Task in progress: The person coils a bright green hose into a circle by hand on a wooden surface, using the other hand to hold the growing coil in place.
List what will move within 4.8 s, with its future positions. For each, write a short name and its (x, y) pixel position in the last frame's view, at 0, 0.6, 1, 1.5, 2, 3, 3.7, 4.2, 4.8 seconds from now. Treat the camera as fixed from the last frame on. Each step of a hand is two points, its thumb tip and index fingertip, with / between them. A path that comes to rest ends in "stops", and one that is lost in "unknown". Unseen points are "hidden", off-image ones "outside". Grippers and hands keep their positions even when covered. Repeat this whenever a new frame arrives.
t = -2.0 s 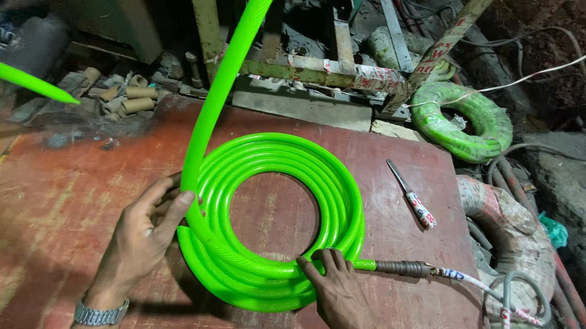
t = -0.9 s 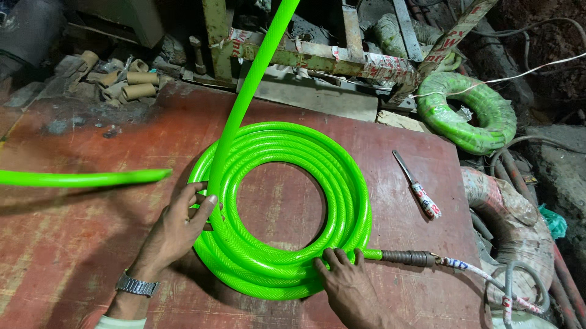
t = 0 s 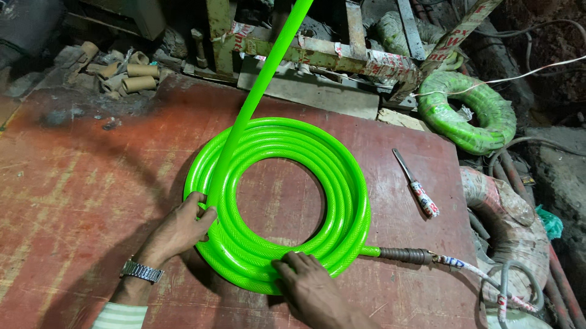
left hand: (215, 209)/(207, 207) (210, 209)/(201, 181) (210, 190)/(200, 185) (204, 191)/(197, 177) (205, 192)/(197, 171) (205, 197)/(211, 170) stops
right hand: (276, 283)/(273, 263) (261, 285)/(263, 269) (244, 281)/(255, 268) (224, 266)/(228, 251) (225, 266)/(229, 247) outside (442, 86)/(445, 85) (404, 108)/(406, 104) (386, 133)/(392, 128)

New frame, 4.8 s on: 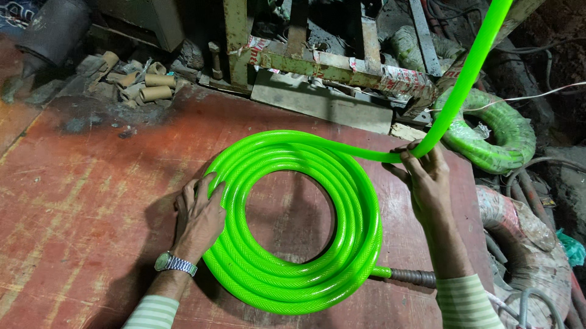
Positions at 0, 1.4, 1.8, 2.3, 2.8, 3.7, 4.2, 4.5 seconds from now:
bright green hose: (289, 158) (289, 159) (288, 159) (289, 158) (291, 159) (333, 166) (318, 162) (311, 162)
left hand: (214, 209)/(222, 186) (215, 212)/(224, 186) (215, 213)/(221, 184) (214, 212)/(222, 185) (215, 207)/(221, 183) (369, 116)/(339, 90) (317, 130)/(309, 135) (303, 142)/(298, 133)
right hand: (402, 151)/(409, 147) (360, 186)/(368, 177) (371, 186)/(380, 181) (360, 193)/(368, 189) (360, 204)/(362, 194) (364, 212)/(356, 206) (347, 226)/(347, 204) (322, 234)/(326, 209)

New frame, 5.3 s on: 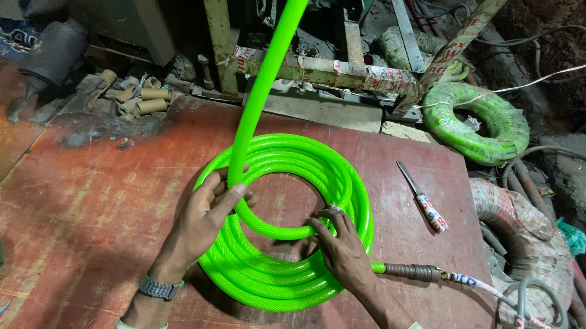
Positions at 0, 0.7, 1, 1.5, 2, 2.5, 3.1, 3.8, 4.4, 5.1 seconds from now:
left hand: (240, 188)/(246, 170) (253, 205)/(255, 200) (253, 210)/(255, 201) (264, 220)/(265, 219) (261, 222)/(255, 228) (250, 210)/(239, 187) (238, 224)/(229, 212) (234, 229)/(222, 228) (226, 199)/(221, 179) (217, 207)/(212, 187)
right hand: (313, 238)/(307, 219) (324, 243)/(318, 226) (337, 244)/(324, 227) (324, 264)/(318, 241) (305, 270)/(288, 250) (312, 280)/(294, 264) (311, 280)/(303, 276) (246, 281)/(246, 259) (246, 281)/(246, 261) (237, 276)/(236, 256)

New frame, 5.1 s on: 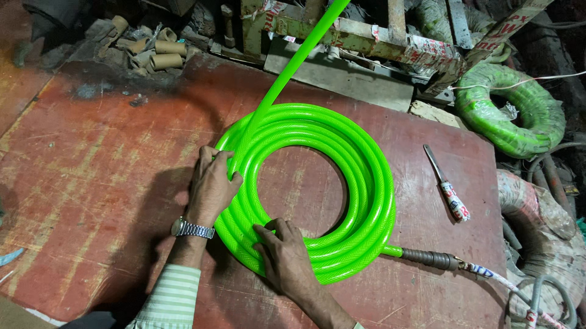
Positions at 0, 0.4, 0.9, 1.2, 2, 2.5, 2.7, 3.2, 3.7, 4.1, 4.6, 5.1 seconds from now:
left hand: (236, 174)/(232, 153) (236, 176)/(230, 154) (237, 180)/(247, 151) (242, 180)/(246, 151) (236, 175)/(246, 154) (239, 178)/(247, 156) (239, 178)/(247, 156) (236, 175)/(245, 156) (234, 176)/(246, 157) (236, 177)/(246, 157) (236, 177)/(245, 157) (218, 154)/(229, 133)
right hand: (255, 246)/(255, 226) (256, 247)/(254, 227) (323, 108)/(323, 91) outside (506, 72)/(519, 57) (478, 112)/(491, 100) (469, 121)/(481, 111) (433, 137)/(447, 126) (414, 153)/(425, 145) (411, 166)/(423, 159) (389, 175)/(401, 169) (372, 186)/(385, 174)

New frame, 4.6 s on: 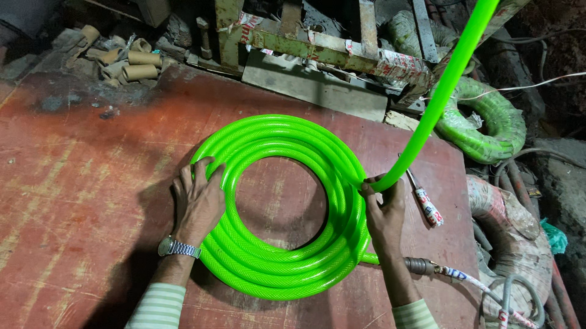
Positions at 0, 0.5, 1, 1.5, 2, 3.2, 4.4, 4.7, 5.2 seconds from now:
bright green hose: (281, 144) (281, 145) (285, 143) (286, 145) (289, 145) stops
left hand: (214, 190)/(223, 169) (194, 168)/(205, 146) (206, 168)/(222, 149) (226, 156)/(245, 146) (223, 154)/(243, 144) (276, 141)/(277, 119) (240, 153)/(248, 146) (236, 152)/(239, 137) (225, 156)/(221, 128)
right hand: (366, 185)/(377, 179) (350, 196)/(362, 184) (348, 204)/(353, 192) (344, 209)/(345, 200) (345, 216)/(346, 205) (345, 223)/(337, 205) (296, 245)/(289, 223) (308, 246)/(296, 226) (307, 244)/(293, 223)

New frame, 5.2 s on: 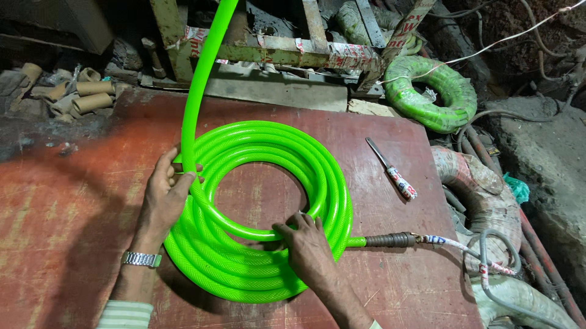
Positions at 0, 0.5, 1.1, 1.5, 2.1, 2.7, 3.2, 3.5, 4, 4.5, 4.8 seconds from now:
left hand: (193, 173)/(184, 147) (200, 173)/(192, 159) (204, 183)/(197, 174) (202, 180)/(186, 158) (203, 186)/(192, 169) (206, 191)/(202, 171) (212, 196)/(220, 175) (208, 195)/(208, 174) (200, 197)/(213, 178) stops
right hand: (292, 243)/(275, 225) (303, 247)/(287, 237) (272, 267)/(253, 247) (274, 273)/(260, 253) (273, 273)/(262, 259) (246, 242)/(247, 235) (329, 91)/(318, 99) (415, 64)/(417, 57) (372, 103)/(377, 99) (350, 125)/(357, 118) (342, 137)/(348, 131)

